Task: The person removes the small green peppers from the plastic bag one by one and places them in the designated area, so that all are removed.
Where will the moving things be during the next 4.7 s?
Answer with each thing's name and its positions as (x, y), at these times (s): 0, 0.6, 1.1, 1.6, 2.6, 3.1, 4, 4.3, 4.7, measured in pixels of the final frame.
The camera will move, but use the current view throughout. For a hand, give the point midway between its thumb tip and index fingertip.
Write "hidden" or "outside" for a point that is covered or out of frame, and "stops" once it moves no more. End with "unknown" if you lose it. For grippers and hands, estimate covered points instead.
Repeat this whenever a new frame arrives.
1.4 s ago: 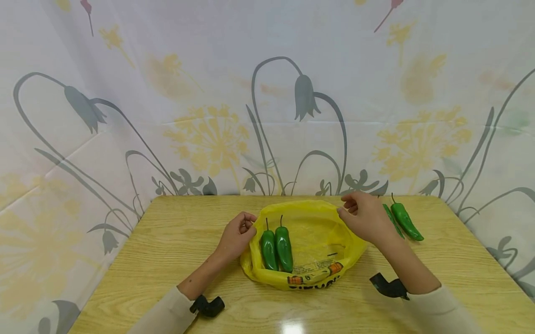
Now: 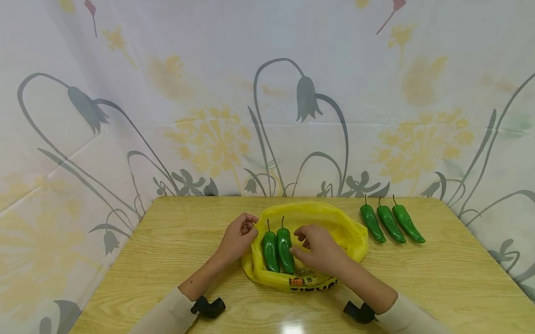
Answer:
small green pepper: (285, 250) (285, 250) (284, 252) (286, 254) (292, 251) (304, 239) (345, 213) (357, 209) (371, 205)
right hand: (295, 242) (289, 242) (285, 242) (287, 243) (293, 238) (305, 226) (346, 201) (357, 197) (372, 192)

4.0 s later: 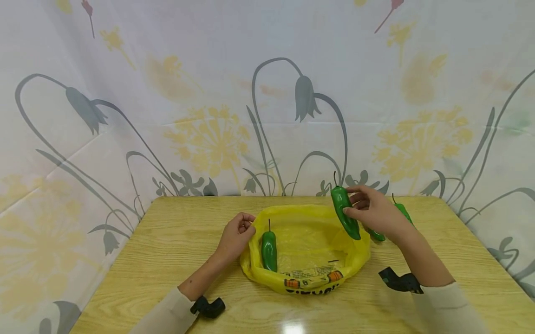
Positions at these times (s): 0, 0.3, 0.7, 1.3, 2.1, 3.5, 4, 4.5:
small green pepper: (344, 212) (356, 208) (370, 203) (387, 203) (414, 208) hidden hidden (421, 222)
right hand: (345, 200) (356, 196) (371, 191) (389, 190) (417, 196) unknown

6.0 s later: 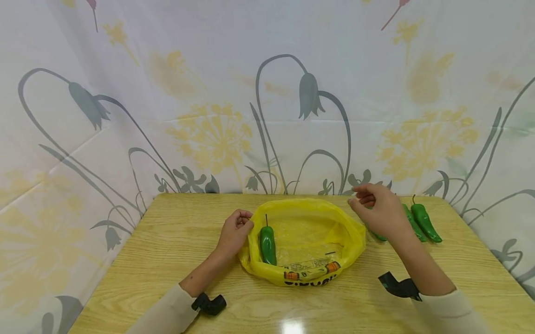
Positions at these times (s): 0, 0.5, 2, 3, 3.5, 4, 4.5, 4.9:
small green pepper: (267, 246) (267, 246) (267, 246) (273, 247) (276, 247) (282, 250) (297, 242) (317, 233)
right hand: (351, 196) (323, 207) (272, 235) (276, 242) (280, 244) (286, 246) (301, 233) (321, 223)

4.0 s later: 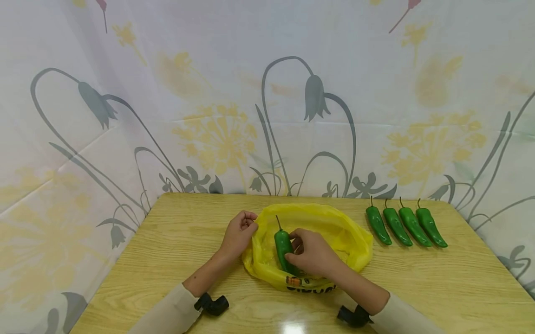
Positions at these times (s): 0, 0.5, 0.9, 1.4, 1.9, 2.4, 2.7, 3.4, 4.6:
small green pepper: (285, 251) (300, 244) (320, 235) (348, 221) (373, 212) (392, 207) (405, 206) (430, 206) (446, 222)
right hand: (289, 248) (305, 235) (325, 226) (352, 212) (376, 204) (398, 199) (409, 197) (437, 198) (454, 220)

